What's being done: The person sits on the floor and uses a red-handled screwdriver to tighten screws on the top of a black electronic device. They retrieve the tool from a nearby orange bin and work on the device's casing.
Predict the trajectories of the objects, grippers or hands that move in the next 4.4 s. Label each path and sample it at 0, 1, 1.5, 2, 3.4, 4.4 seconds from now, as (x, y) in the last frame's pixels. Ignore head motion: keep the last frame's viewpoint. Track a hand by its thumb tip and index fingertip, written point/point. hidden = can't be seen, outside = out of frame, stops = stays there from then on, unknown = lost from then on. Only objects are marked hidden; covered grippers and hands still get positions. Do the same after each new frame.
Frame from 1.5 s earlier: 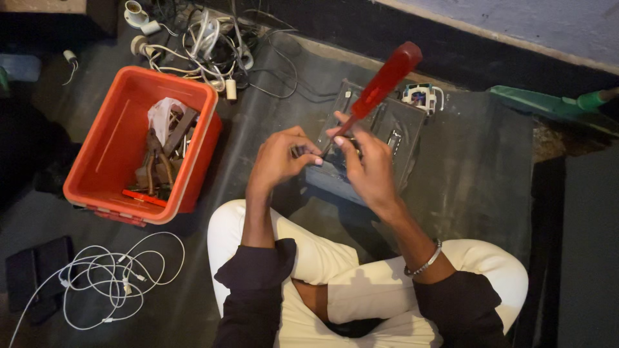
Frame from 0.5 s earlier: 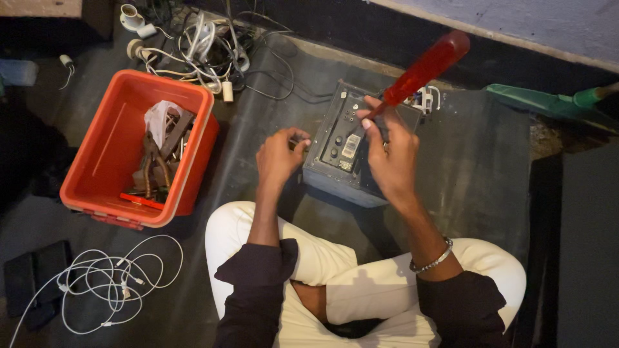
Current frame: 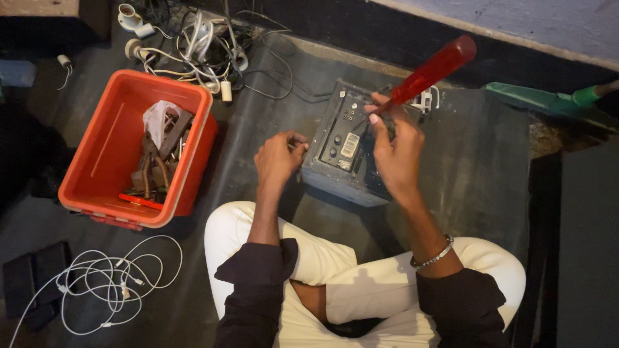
red-handled screwdriver: (408, 89) (420, 78) (412, 78) (392, 89) (374, 95) (338, 93)
left hand: (306, 145)/(302, 140) (326, 140)/(331, 115) (332, 154)/(324, 124) (322, 137)/(331, 128) (323, 139)/(331, 130) (325, 131)/(326, 120)
right hand: (376, 119)/(376, 98) (388, 112)/(386, 94) (369, 114)/(370, 99) (356, 120)/(356, 104) (344, 124)/(345, 107) (340, 125)/(330, 109)

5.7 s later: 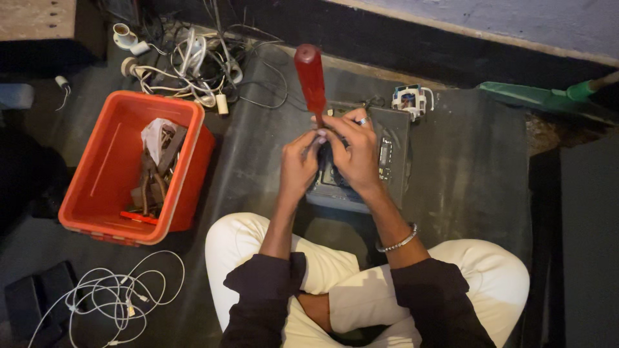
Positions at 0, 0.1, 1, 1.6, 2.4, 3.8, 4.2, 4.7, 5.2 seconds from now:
red-handled screwdriver: (315, 100) (316, 98) (330, 94) (343, 83) (341, 91) (327, 87) (337, 90) (335, 85) (338, 82)
right hand: (326, 133)/(322, 118) (326, 133)/(321, 116) (330, 133)/(321, 113) (324, 129)/(326, 102) (326, 126)/(333, 115) (325, 130)/(331, 114) (325, 129)/(331, 114) (329, 129)/(324, 108) (331, 128)/(326, 108)

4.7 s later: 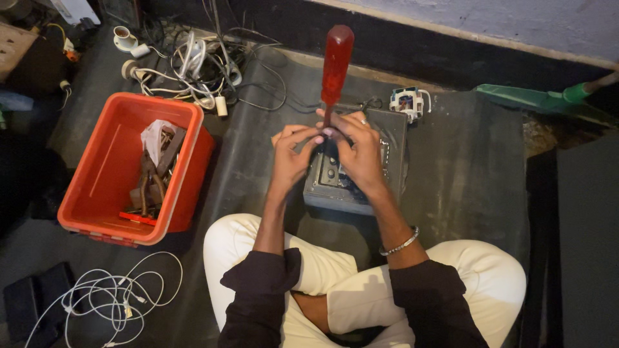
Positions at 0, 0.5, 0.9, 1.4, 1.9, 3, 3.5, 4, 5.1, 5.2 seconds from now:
red-handled screwdriver: (332, 87) (335, 84) (341, 92) (330, 86) (340, 96) (318, 102) (380, 84) (367, 82) (355, 82) (354, 85)
left hand: (322, 139)/(320, 128) (325, 140)/(320, 131) (325, 140)/(320, 129) (323, 140)/(319, 130) (326, 142)/(320, 128) (320, 140)/(318, 128) (322, 138)/(327, 128) (326, 143)/(326, 133) (336, 139)/(333, 132) (337, 140)/(334, 133)
right hand: (327, 131)/(321, 110) (328, 130)/(323, 110) (324, 131)/(324, 109) (327, 128)/(328, 101) (327, 133)/(329, 108) (328, 134)/(330, 114) (350, 121)/(351, 103) (347, 124)/(347, 105) stops

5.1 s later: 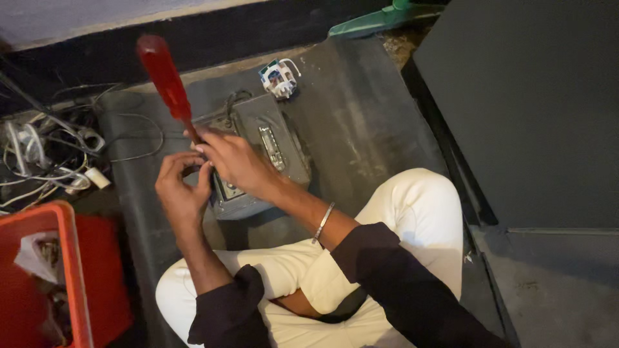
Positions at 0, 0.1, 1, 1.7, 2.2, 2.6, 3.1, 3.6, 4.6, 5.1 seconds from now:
red-handled screwdriver: (178, 104) (181, 107) (193, 110) (226, 108) (245, 99) (250, 98) (241, 99) (272, 110) (289, 116) (311, 112)
left hand: (208, 163)/(200, 159) (210, 163)/(201, 159) (206, 163)/(196, 158) (199, 161)/(190, 160) (196, 162)/(192, 157) (196, 163)/(192, 159) (196, 165)/(193, 156) (175, 167)/(168, 159) (198, 163)/(185, 147) (201, 164)/(187, 145)
right hand: (201, 150)/(188, 128) (202, 151)/(190, 127) (204, 151)/(196, 133) (208, 145)/(196, 117) (214, 137)/(209, 112) (214, 137)/(212, 115) (211, 140)/(205, 121) (225, 142)/(222, 125) (242, 135)/(243, 126) (265, 122)/(266, 117)

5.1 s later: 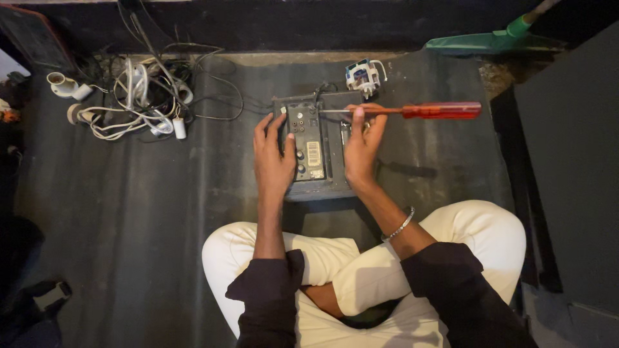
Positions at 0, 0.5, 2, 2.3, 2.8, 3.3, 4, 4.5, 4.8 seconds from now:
red-handled screwdriver: (408, 111) (404, 109) (409, 110) (412, 108) (417, 90) (446, 58) (397, 58) (362, 85) (358, 93)
left hand: (290, 137)/(283, 116) (291, 136)/(283, 115) (292, 136)/(285, 115) (292, 137)/(285, 117) (291, 137)/(286, 117) (292, 137)/(286, 118) (346, 170)/(338, 149) (342, 170)/(346, 160) (342, 165)/(345, 154)
right hand: (360, 111)/(361, 106) (357, 110)/(358, 105) (362, 108)/(364, 102) (364, 108)/(367, 102) (367, 95)/(368, 92) (389, 78)/(390, 73) (361, 110)/(362, 100) (352, 142)/(349, 129) (351, 146)/(346, 135)

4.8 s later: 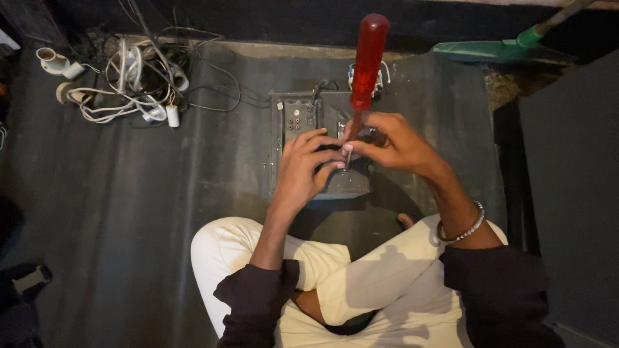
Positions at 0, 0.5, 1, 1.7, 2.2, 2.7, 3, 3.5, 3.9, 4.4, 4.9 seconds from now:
red-handled screwdriver: (362, 94) (362, 98) (371, 130) (372, 135) (373, 135) (358, 145) (368, 126) (371, 125) (367, 121) (353, 115) (358, 117)
left hand: (339, 167)/(343, 156) (340, 165)/(343, 156) (341, 167)/(348, 155) (348, 165)/(349, 163) (345, 164)/(349, 159) (343, 161)/(344, 154) (337, 165)/(345, 155) (346, 164)/(346, 156) (351, 168)/(344, 154) (349, 164)/(341, 154) (353, 169)/(341, 153)
right hand: (350, 148)/(346, 136) (349, 152)/(347, 139) (355, 167)/(352, 150) (356, 165)/(358, 144) (359, 167)/(356, 145) (362, 160)/(358, 150) (363, 149)/(349, 139) (357, 157)/(356, 136) (366, 148)/(355, 136) (355, 156)/(348, 132) (355, 150)/(342, 135)

